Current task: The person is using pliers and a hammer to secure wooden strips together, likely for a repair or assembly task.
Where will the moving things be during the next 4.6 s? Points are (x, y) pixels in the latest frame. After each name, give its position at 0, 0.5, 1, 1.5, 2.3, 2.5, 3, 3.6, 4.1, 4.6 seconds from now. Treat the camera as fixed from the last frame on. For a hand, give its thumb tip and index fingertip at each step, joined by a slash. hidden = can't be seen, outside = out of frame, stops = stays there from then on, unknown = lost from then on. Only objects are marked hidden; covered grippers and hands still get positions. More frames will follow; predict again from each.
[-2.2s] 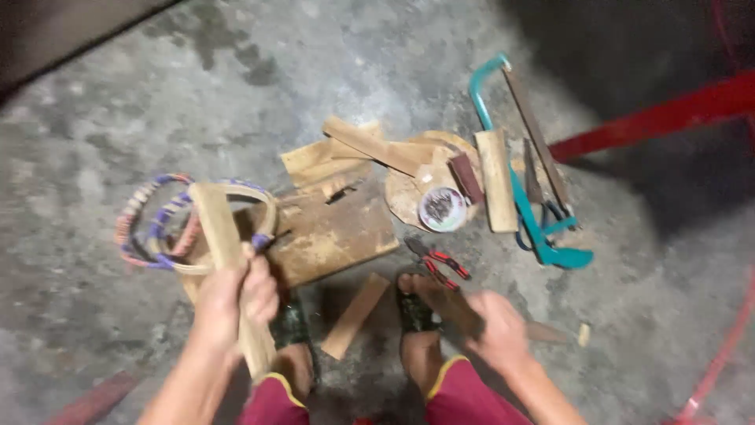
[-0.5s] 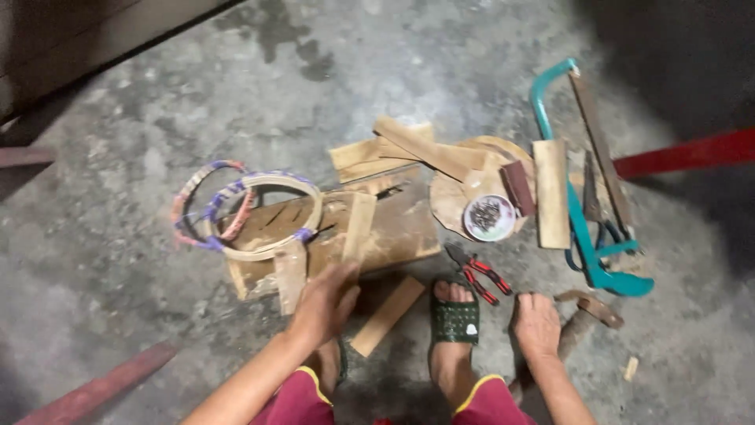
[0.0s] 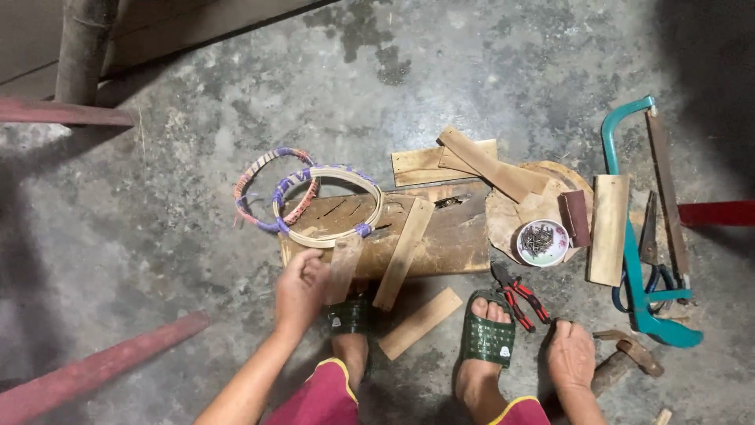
red-handled pliers: (516, 292) (516, 292) (516, 292) (516, 292) (516, 292) (516, 292) (516, 292) (516, 292) (523, 315) (467, 308)
purple-wrapped hoop with attached slat: (329, 208) (318, 205) (299, 182) (308, 207) (307, 179) stops
tan wooden strip with nail holes: (486, 164) (486, 164) (486, 164) (486, 164) (485, 158) (491, 158) (433, 272) (363, 227) (420, 319) (429, 345)
plain tan wooden strip: (507, 174) (507, 174) (507, 174) (507, 174) (497, 164) (491, 169) (428, 252) (379, 224) (374, 244) (374, 244)
left hand: (325, 272)/(322, 255) (333, 251)/(329, 236) (313, 251)/(304, 230) (339, 265)/(332, 248) (294, 271)/(287, 249) (300, 267)/(295, 243) (428, 228)/(439, 222) (374, 210)/(368, 184) (427, 292)/(432, 246) (438, 317)/(442, 300)
right hand: (560, 336)/(562, 329) (551, 276)/(550, 263) (485, 304)/(472, 291) (428, 262)/(413, 252) (497, 177)/(487, 152) (499, 185)/(498, 159) (425, 288)/(420, 264) (527, 328)/(526, 308) (525, 317)/(524, 307) (467, 313)/(458, 299)

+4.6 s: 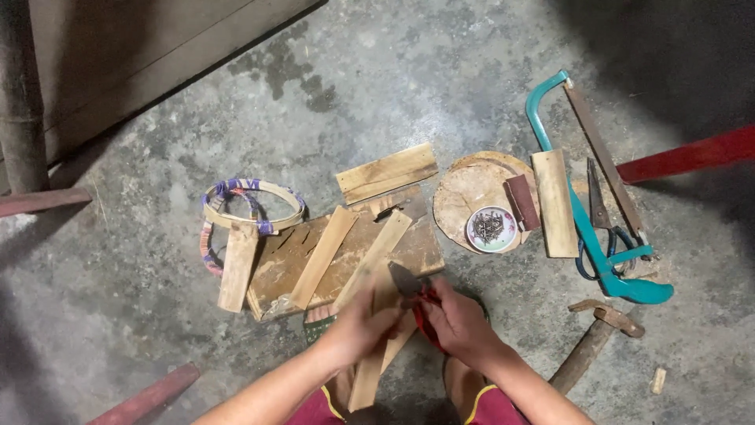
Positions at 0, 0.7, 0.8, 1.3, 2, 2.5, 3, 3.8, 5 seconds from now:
red-handled pliers: (420, 302) (418, 309) (422, 315) (422, 273) (414, 279) (414, 287) (416, 293) (412, 298) (411, 315)
tan wooden strip with nail holes: (374, 342) (380, 336) (382, 331) (384, 328) (380, 340) (378, 337) (374, 342) (373, 330) (381, 357)
left hand: (395, 315)/(399, 298) (410, 329)/(416, 288) (411, 330)/(423, 295) (407, 316)/(410, 288) (380, 288)/(385, 303) (384, 291)/(399, 286) (392, 299)/(399, 289) (401, 321)/(410, 288) (417, 348)/(415, 327)
right hand: (426, 307)/(417, 295) (437, 320)/(410, 311) (439, 328)/(423, 332) (426, 316)/(423, 285) (416, 312)/(415, 285) (411, 293)/(417, 260) (420, 323)/(413, 271) (420, 307)/(414, 277) (415, 330)/(413, 303)

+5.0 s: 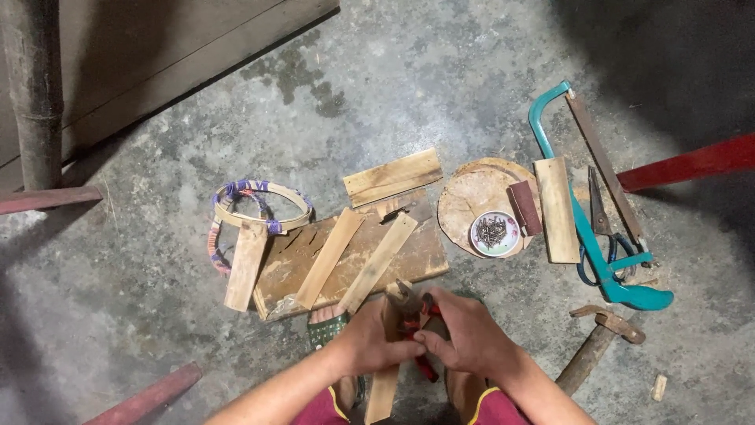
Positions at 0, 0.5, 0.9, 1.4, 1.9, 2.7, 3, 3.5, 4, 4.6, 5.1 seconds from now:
red-handled pliers: (415, 319) (413, 299) (415, 302) (414, 302) (444, 303) (435, 325) (437, 332) (436, 339) (423, 338) (437, 306) (412, 313)
tan wooden strip with nail holes: (386, 360) (388, 343) (406, 354) (409, 347) (368, 333) (350, 343) (350, 346) (354, 349) (351, 341) (344, 263) (342, 264)
left hand: (421, 353)/(419, 332) (415, 325)/(410, 304) (427, 329)/(422, 330) (416, 309)/(409, 258) (387, 293)/(399, 266) (393, 342)/(398, 330) (391, 359)/(395, 345) (405, 357)/(373, 361) (381, 360)/(377, 356) (388, 301)/(378, 302) (423, 348)/(412, 327)
right hand: (419, 335)/(418, 308) (404, 346)/(419, 284) (409, 314)/(424, 303) (422, 346)/(408, 295) (457, 310)/(436, 291) (452, 331)/(447, 318) (462, 333)/(451, 314) (448, 335)/(440, 322) (446, 344)/(423, 310) (440, 310)/(433, 300) (423, 305)/(412, 287)

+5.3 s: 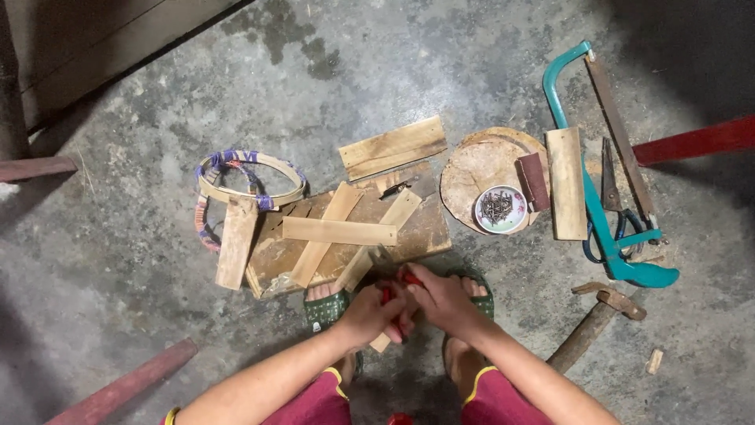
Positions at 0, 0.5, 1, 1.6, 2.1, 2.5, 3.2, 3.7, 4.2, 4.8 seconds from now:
red-handled pliers: (399, 292) (415, 253) (410, 279) (389, 293) (381, 294) (391, 286) (403, 298) (400, 305) (406, 300) (399, 293)
tan wooden strip with nail holes: (340, 231) (342, 231) (320, 224) (271, 234) (264, 228) (246, 238) (274, 230) (289, 241) (306, 231) (309, 217)
left hand: (406, 298)/(407, 322) (345, 230)/(350, 245) (335, 220)/(364, 208) (328, 227)/(338, 229) (342, 226)/(329, 217) (312, 228)/(331, 229) (343, 229)/(353, 238) (276, 192)/(289, 202) (295, 195)/(302, 187) (336, 207)/(336, 208)
right hand: (407, 291)/(402, 267) (434, 254)/(428, 237) (434, 279)/(421, 259) (418, 298)/(400, 276) (376, 330)/(392, 255) (399, 305)/(401, 265) (411, 336)/(399, 303) (416, 338)/(404, 300) (412, 339)/(400, 309) (414, 335)/(397, 301)

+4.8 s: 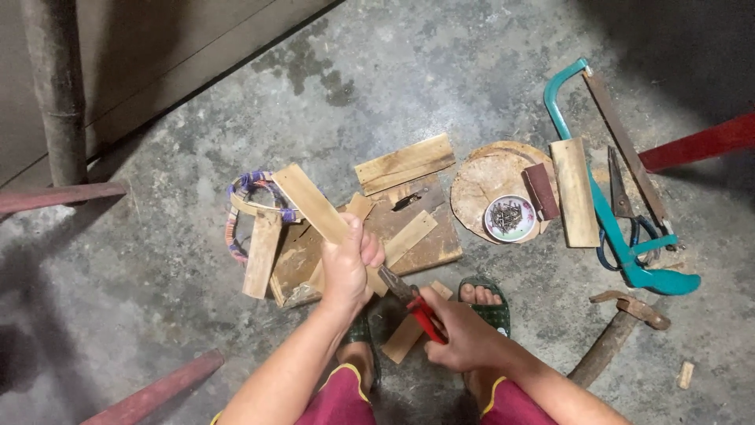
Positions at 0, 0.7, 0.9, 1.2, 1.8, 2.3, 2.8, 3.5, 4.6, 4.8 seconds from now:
red-handled pliers: (415, 305) (412, 300) (412, 292) (411, 297) (409, 295) (408, 305) (410, 311) (423, 316) (513, 248) (560, 277)
tan wooden strip with nail holes: (332, 228) (326, 221) (320, 218) (325, 218) (321, 219) (329, 222) (335, 226) (348, 212) (348, 197) (348, 197)
left hand: (356, 221)/(356, 222) (351, 214)/(354, 214) (343, 210)/(349, 209) (352, 215)/(356, 217) (341, 213)/(346, 214) (350, 216)/(355, 218) (355, 215)/(366, 227) (373, 221)/(377, 223) (431, 266)/(443, 247) (395, 195)/(398, 196)
right hand: (431, 347)/(414, 313) (424, 348)/(404, 297) (412, 304)/(424, 276) (415, 330)/(410, 309) (414, 314)/(420, 280) (418, 339)/(409, 287) (413, 325)/(413, 295) (437, 332)/(433, 286) (506, 272)/(524, 254) (558, 268)/(538, 269)

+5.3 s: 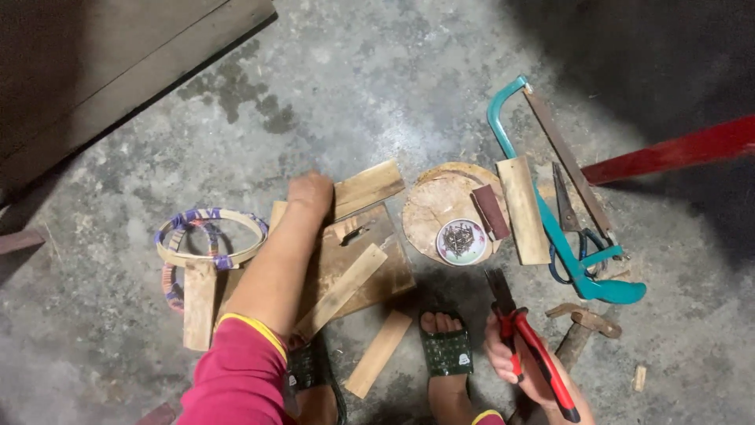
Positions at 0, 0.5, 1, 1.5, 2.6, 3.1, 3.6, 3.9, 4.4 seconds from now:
claw hammer with wooden handle: (570, 348) (570, 348) (570, 348) (570, 348) (570, 348) (573, 365) (580, 378) (437, 312) (432, 289)
red-handled pliers: (516, 328) (532, 306) (455, 346) (430, 351) (428, 312) (415, 325) stops
wide joined wooden slats: (356, 192) (378, 308) (384, 323) (387, 330) (322, 335) (335, 317) (358, 285) (357, 290) (357, 294)
left hand: (321, 191)/(318, 189) (327, 319)/(339, 307) (312, 326)/(323, 290) (326, 350)/(329, 315) (300, 298)/(305, 296) (329, 299)/(332, 282) (345, 266)/(332, 248) (352, 266)/(341, 253) (357, 269)/(344, 252)
right hand: (520, 318)/(486, 320) (497, 295)/(494, 302) (433, 348)/(439, 355) (423, 349)/(421, 351) (434, 326)/(432, 303) (560, 364)/(605, 352) (567, 388)/(576, 373) (430, 331)/(430, 297) (424, 302)/(427, 265)

